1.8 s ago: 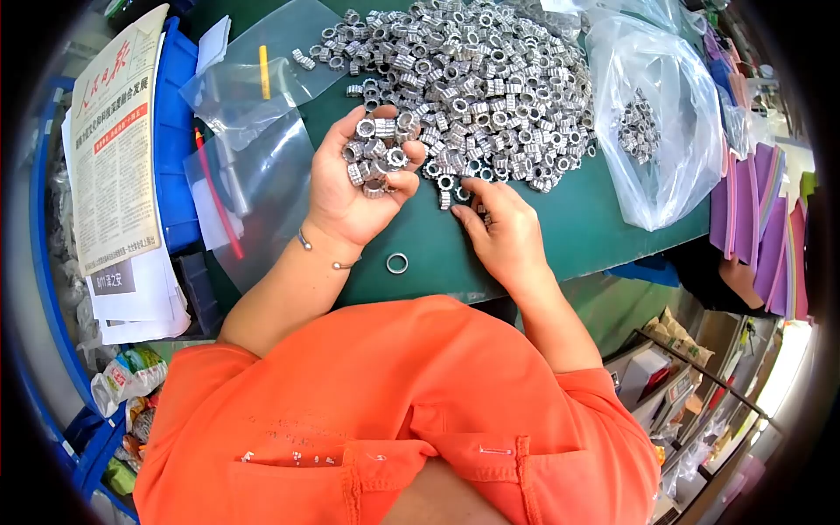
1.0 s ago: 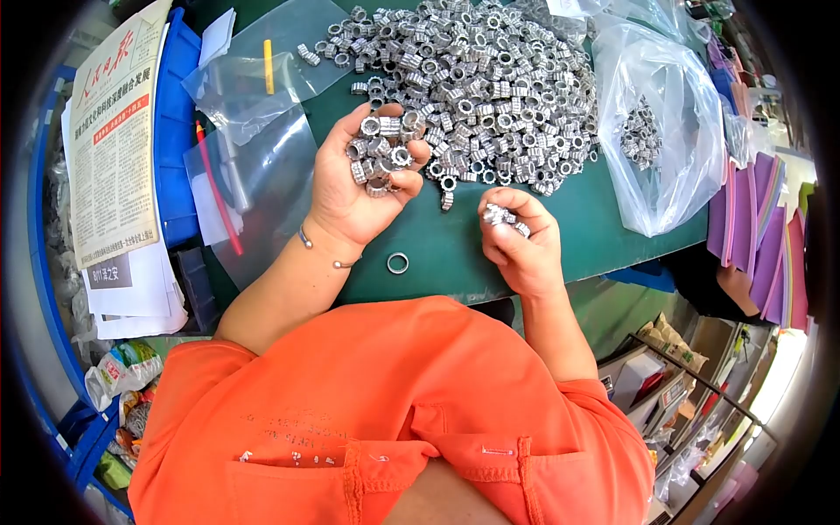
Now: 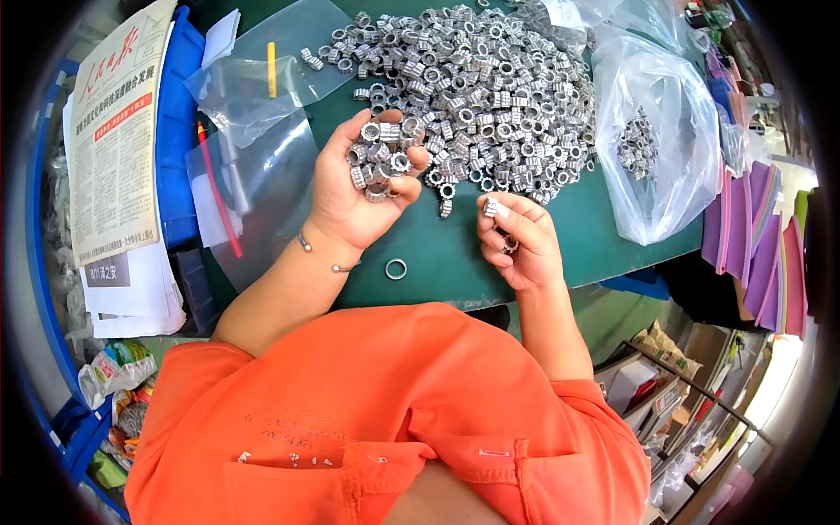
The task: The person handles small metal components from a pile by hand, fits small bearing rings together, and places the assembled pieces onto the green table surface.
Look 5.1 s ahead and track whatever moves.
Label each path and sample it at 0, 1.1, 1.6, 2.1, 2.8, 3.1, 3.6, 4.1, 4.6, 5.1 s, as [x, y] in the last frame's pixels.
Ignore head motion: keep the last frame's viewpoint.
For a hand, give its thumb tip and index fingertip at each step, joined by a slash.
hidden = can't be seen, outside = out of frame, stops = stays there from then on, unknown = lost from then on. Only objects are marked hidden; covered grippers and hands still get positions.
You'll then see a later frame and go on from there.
handful of metal bearing rings: [383, 156] [384, 158] [384, 158] [385, 158] [411, 182] [410, 181] [408, 180] [384, 161] stops
small bunch of metal rings: [505, 238] [555, 226] [565, 221] [555, 225] [524, 241] [518, 244] [543, 234] [617, 151] hidden hidden
metal bearing ring: [446, 207] [446, 207] [446, 207] [446, 207] [446, 207] [446, 207] [446, 207] [446, 207] [460, 200] [481, 214]
left hand: [363, 115]/[390, 112] [366, 116]/[392, 114] [367, 119]/[392, 116] [368, 119]/[391, 115] [398, 141]/[420, 136] [397, 139]/[422, 136] [395, 137]/[419, 135] [367, 122]/[389, 115] stops
right hand: [498, 205]/[483, 198] [560, 190]/[551, 167] [541, 201]/[539, 176] [524, 207]/[531, 183] [531, 209]/[511, 189] [522, 216]/[503, 194] [551, 207]/[537, 193] [601, 138]/[615, 124] [467, 207]/[469, 192] [483, 222]/[489, 205]

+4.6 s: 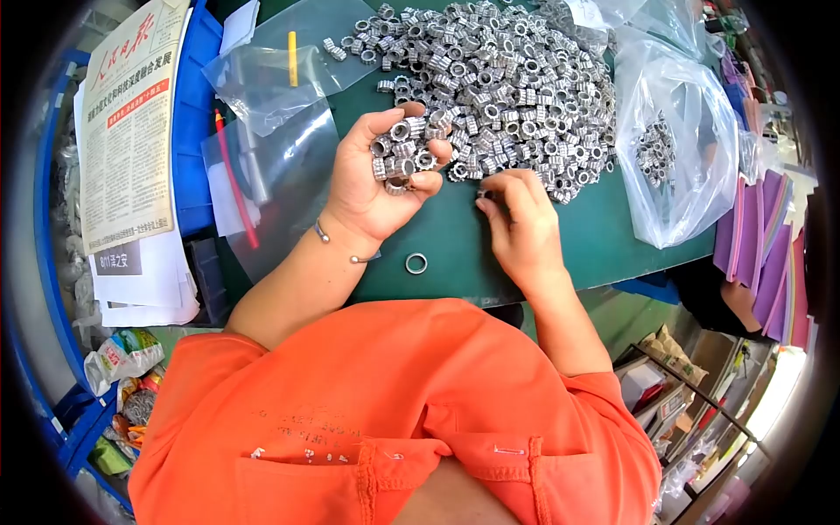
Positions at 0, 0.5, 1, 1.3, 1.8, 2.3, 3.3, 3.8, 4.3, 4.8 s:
metal bearing ring: [482, 196] [503, 211] [513, 214] hidden hidden hidden hidden hidden hidden hidden
metal bearing ring: hidden [493, 213] [493, 213] [493, 213] [503, 218] [512, 220] [537, 228] hidden hidden hidden
metal bearing ring: hidden [489, 190] [489, 190] [489, 190] [489, 190] [489, 190] [489, 190] [488, 191] [497, 208] hidden
right hand: [489, 203]/[491, 188] [505, 219]/[512, 202] [520, 215]/[510, 199] [526, 216]/[527, 199] [517, 212]/[502, 202] [531, 206]/[512, 208] [557, 225]/[535, 219] [489, 199]/[499, 187] [490, 218]/[509, 198] [487, 173]/[503, 160]

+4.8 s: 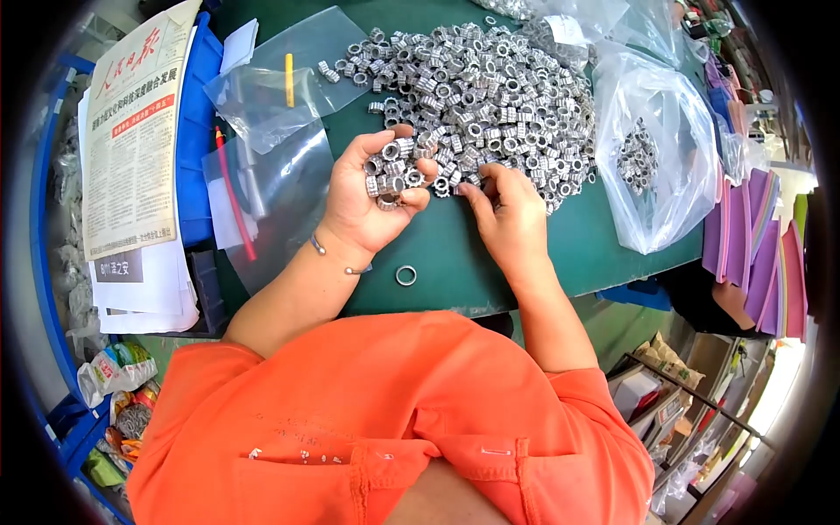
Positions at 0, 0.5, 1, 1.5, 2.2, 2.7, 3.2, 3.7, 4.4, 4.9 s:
handful of metal bearing rings: [396, 169] [396, 169] [396, 170] [395, 168] [392, 168] [392, 167] [390, 166] [382, 160] [376, 164] [372, 163]
metal bearing ring: [465, 188] [477, 202] [481, 208] hidden hidden hidden hidden hidden hidden hidden
metal bearing ring: hidden hidden hidden hidden [455, 193] [455, 193] [457, 202] [471, 211] hidden hidden
small bunch of metal rings: hidden hidden hidden hidden [504, 238] [521, 230] [494, 219] [493, 240] [499, 217] [510, 229]
right hand: [471, 188]/[485, 175] [482, 209]/[480, 189] [490, 210]/[477, 192] [488, 209]/[486, 198] [473, 232]/[485, 226] [526, 200]/[514, 188] [464, 210]/[466, 202] [483, 207]/[469, 199] [474, 216]/[477, 198] [509, 202]/[498, 207]

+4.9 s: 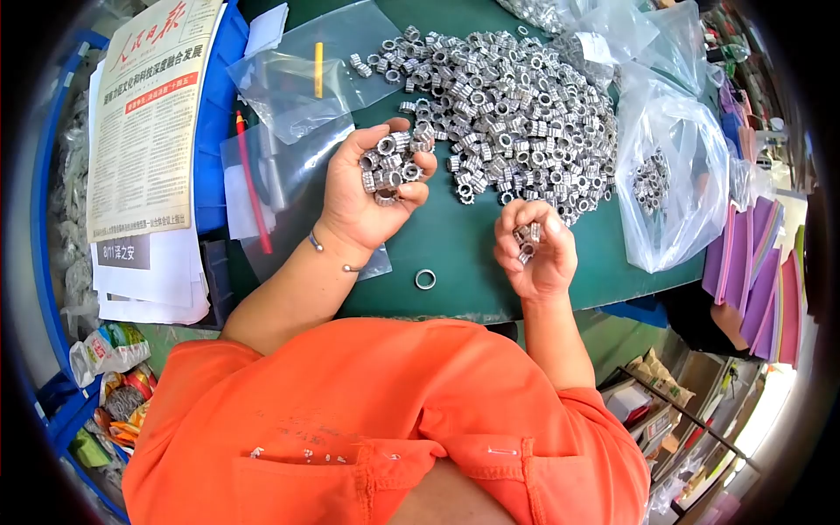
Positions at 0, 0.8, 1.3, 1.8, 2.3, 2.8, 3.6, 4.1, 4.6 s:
handful of metal bearing rings: [394, 164] [392, 165] [396, 165] [395, 164] [394, 163] [393, 163] [388, 158] [379, 148] [380, 147]
metal bearing ring: [467, 198] [467, 198] [466, 202] [473, 228] [503, 246] hidden hidden hidden hidden
small bunch of metal rings: [528, 241] [502, 231] [506, 238] [510, 245] [507, 251] [500, 204] [517, 231] [496, 193] [500, 214]
right hand: [529, 215]/[518, 219] [504, 232]/[496, 205] [466, 213]/[478, 207] [466, 238]/[486, 232] [506, 245]/[498, 235] [478, 192]/[490, 178] [518, 208]/[505, 188] [475, 193]/[479, 181] [488, 219]/[487, 202]

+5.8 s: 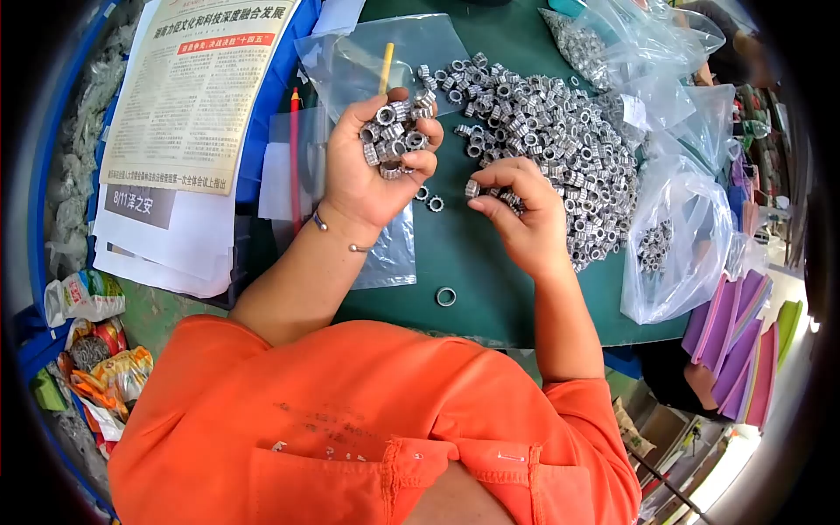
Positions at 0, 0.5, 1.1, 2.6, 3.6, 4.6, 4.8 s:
handful of metal bearing rings: [395, 135] [401, 136] [401, 134] [438, 173] [450, 187] [462, 200] [463, 200]
small bunch of metal rings: [507, 198] [498, 214] [487, 235] hidden hidden hidden hidden
metal bearing ring: hidden hidden hidden [507, 235] [529, 180] [524, 201] [523, 199]
left hand: [380, 98]/[400, 91] [383, 99]/[406, 91] [385, 98]/[407, 93] [430, 133]/[451, 130] [445, 147]/[467, 147] [464, 162]/[484, 165] [464, 161]/[484, 166]
right hand: [480, 201]/[482, 184] [445, 210]/[458, 194] [480, 243]/[474, 228] [513, 236]/[507, 217] [537, 187]/[531, 175] [533, 203]/[526, 191] [523, 202]/[525, 190]

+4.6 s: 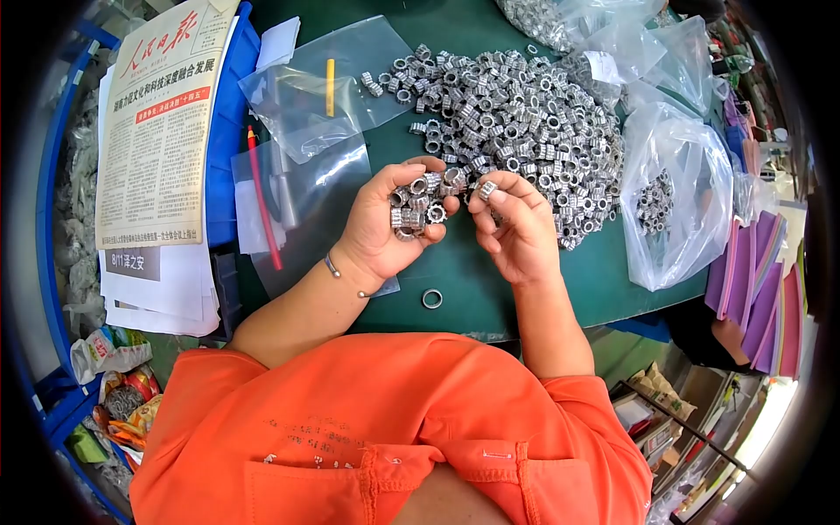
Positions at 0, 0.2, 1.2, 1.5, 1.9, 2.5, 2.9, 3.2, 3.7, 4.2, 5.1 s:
handful of metal bearing rings: [421, 203] [422, 204] [424, 204] [424, 204] [428, 209] [428, 211] [430, 212] [425, 209] [425, 208] [435, 224] [426, 208]
metal bearing ring: [487, 190] [486, 188] [475, 194] [471, 198] hidden hidden hidden hidden hidden hidden hidden
metal bearing ring: hidden hidden hidden hidden [460, 183] [464, 192] [485, 198] [479, 205] [479, 190] [474, 197] hidden
left hand: [414, 165]/[437, 163] [415, 164]/[437, 164] [417, 170]/[437, 163] [416, 172]/[436, 164] [426, 174]/[442, 170] [430, 176]/[449, 174] [434, 180]/[447, 174] [428, 177]/[445, 170] [430, 175]/[445, 171] [452, 190]/[464, 191] [425, 169]/[447, 169]
right hand: [496, 191]/[487, 179] [486, 192]/[487, 179] [470, 205]/[476, 190] [470, 206]/[477, 192] [479, 196]/[472, 178] [470, 202]/[476, 185] [480, 214]/[485, 184] [479, 220]/[480, 186] [481, 207]/[483, 181] [472, 204]/[493, 173] [474, 205]/[477, 191]

